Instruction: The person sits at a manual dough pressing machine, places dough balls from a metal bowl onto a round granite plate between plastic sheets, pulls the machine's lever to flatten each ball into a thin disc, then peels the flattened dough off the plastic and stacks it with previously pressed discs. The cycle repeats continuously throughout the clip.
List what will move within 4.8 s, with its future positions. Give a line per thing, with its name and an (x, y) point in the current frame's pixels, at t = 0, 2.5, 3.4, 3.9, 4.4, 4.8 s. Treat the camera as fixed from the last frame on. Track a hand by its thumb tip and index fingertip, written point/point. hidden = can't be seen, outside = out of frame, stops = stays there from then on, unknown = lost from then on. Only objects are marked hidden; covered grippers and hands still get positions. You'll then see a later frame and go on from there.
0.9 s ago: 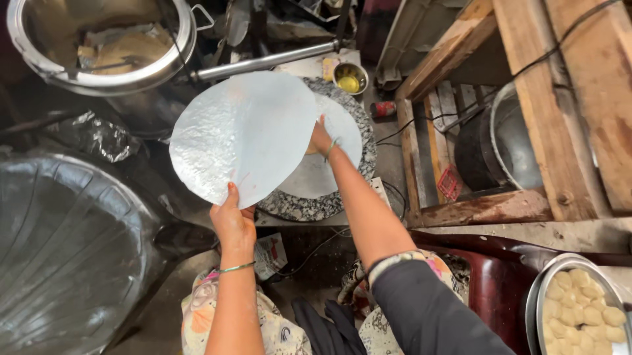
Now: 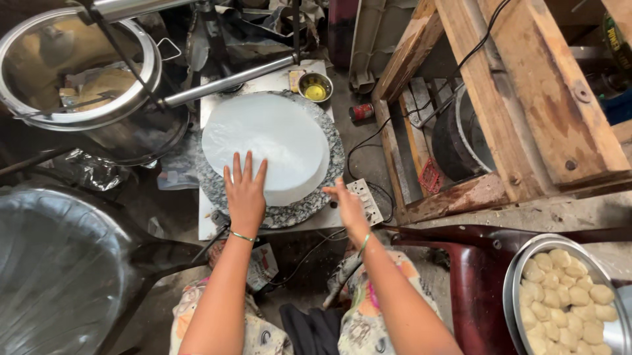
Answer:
round translucent plastic sheet: (265, 143) (270, 156) stops
steel roller press lever frame: (193, 30) (241, 68) (268, 160) (262, 160) stops
dark brown wooden stick: (405, 231) hidden (427, 242) (421, 230) (406, 221) (402, 221)
left hand: (249, 184)/(263, 155) (159, 26)/(155, 48) (295, 301)/(285, 288) (299, 302)/(287, 291) stops
right hand: (341, 179)/(325, 189) (353, 154)/(346, 157) (440, 240)/(440, 209) (440, 237)/(441, 226) (434, 233)/(443, 233) (430, 232)/(433, 228)

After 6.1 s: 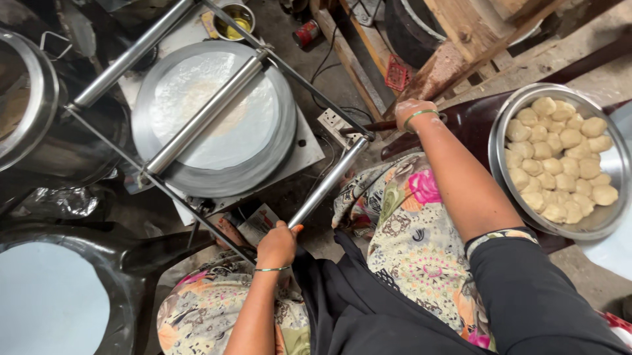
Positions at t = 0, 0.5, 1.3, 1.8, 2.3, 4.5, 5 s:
steel roller press lever frame: (204, 115) (206, 115) (197, 116) (195, 116) (217, 110) hidden hidden
dark brown wooden stick: (380, 126) (380, 125) (380, 127) (375, 125) hidden (397, 135) (397, 135)
right hand: (405, 122)/(404, 118) (407, 122)/(406, 117) (399, 120)/(397, 114) (394, 122)/(393, 116) (424, 120)/(422, 116) (265, 119)/(275, 89) (261, 120)/(276, 99)

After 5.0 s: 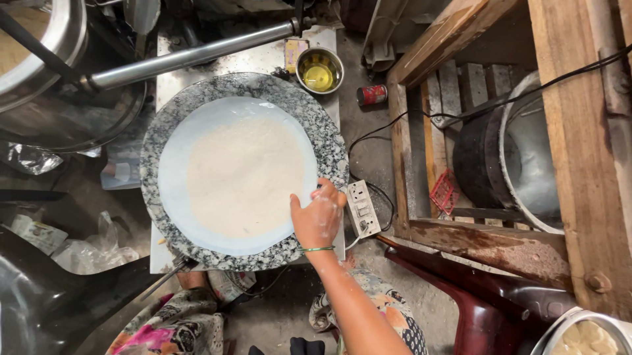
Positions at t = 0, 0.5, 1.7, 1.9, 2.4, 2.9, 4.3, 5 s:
round translucent plastic sheet: (237, 176) (237, 176) (240, 169) (188, 159) outside outside outside outside
round translucent plastic sheet: outside outside outside outside outside (9, 305) (126, 158) (190, 147)
piece of pale dough: (245, 177) (245, 177) (241, 165) (186, 160) outside outside outside outside
right hand: (293, 199)/(320, 183) (295, 192)/(315, 187) (301, 192)/(323, 177) (297, 197)/(323, 174) (288, 192)/(304, 169) outside (227, 163)/(232, 152) (318, 141)/(321, 142)

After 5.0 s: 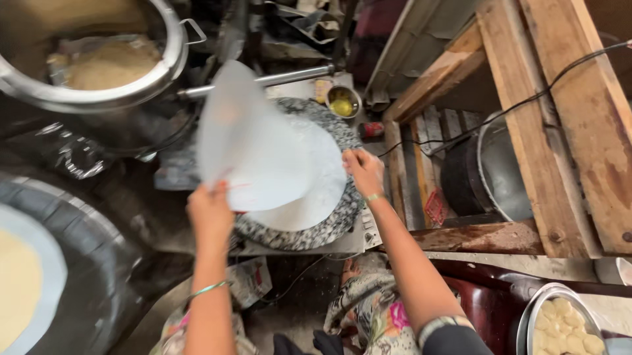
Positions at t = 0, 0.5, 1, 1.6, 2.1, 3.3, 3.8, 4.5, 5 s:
round translucent plastic sheet: (255, 148) (214, 145) (190, 138) (193, 131) (289, 200) hidden hidden (189, 127) (195, 127)
piece of pale dough: hidden hidden hidden hidden hidden hidden (568, 345) (453, 252) (285, 162)
left hand: (226, 182)/(225, 175) (188, 174)/(185, 169) (160, 177)/(159, 165) (146, 175)/(146, 163) (236, 209)/(252, 199) unknown
right hand: (348, 152)/(348, 153) (319, 89)/(329, 100) (307, 159)/(300, 152) (250, 189)/(252, 158) (319, 213)/(322, 177) (533, 320)/(547, 318) (552, 326)/(559, 323) (446, 250)/(440, 235) (268, 176)/(282, 141)

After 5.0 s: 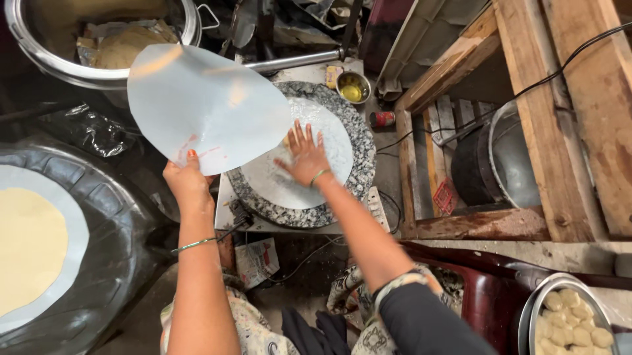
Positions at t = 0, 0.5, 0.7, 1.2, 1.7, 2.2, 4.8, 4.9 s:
round translucent plastic sheet: (207, 108) (221, 108) (214, 105) (211, 108) (220, 96) (298, 151) (303, 156) (303, 156)
steel roller press lever frame: (291, 59) (291, 59) (291, 59) (291, 59) (291, 59) (291, 59) (343, 60) (306, 98)
piece of pale dough: (289, 142) (296, 151) (301, 150) (296, 150) (311, 148) (302, 153) stops
left hand: (190, 143)/(192, 129) (204, 140)/(204, 126) (200, 143)/(200, 131) (195, 141)/(195, 127) (195, 135)/(192, 121) (278, 183)/(301, 159) (366, 79)/(363, 70) (351, 176)/(342, 176)
right hand: (274, 157)/(289, 124) (279, 147)/(284, 117) (277, 173)/(285, 142) (306, 149)/(301, 129) (290, 157)/(288, 131) (337, 218)/(333, 224) (427, 184)/(421, 183) (437, 205)/(437, 206)

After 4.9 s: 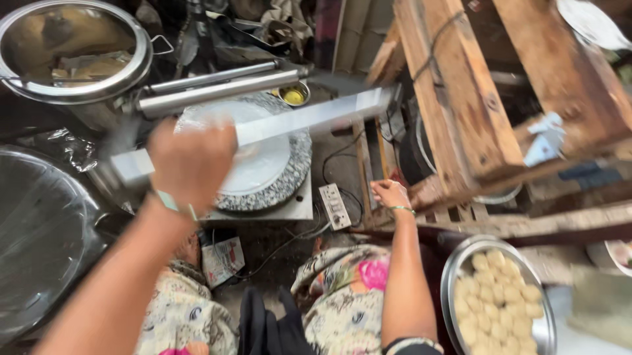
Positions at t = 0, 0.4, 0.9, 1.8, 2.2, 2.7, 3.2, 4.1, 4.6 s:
steel roller press lever frame: (222, 94) (234, 140) (233, 145) stops
dark brown wooden stick: hidden (374, 234) (382, 230) (363, 219) (361, 220) (361, 225) (359, 221) (366, 221) (383, 234)
left hand: (224, 134)/(216, 134) (273, 271)/(260, 257) (274, 275)/(263, 265) (280, 275)/(267, 266) (284, 262)/(265, 266) stops
right hand: (367, 183)/(371, 186) (388, 241)/(397, 228) (398, 238)/(401, 232) (384, 232)/(390, 231) (385, 232)/(389, 227) (383, 235)/(387, 233) (383, 233)/(391, 236) (384, 232)/(391, 225) (403, 237)/(407, 235)

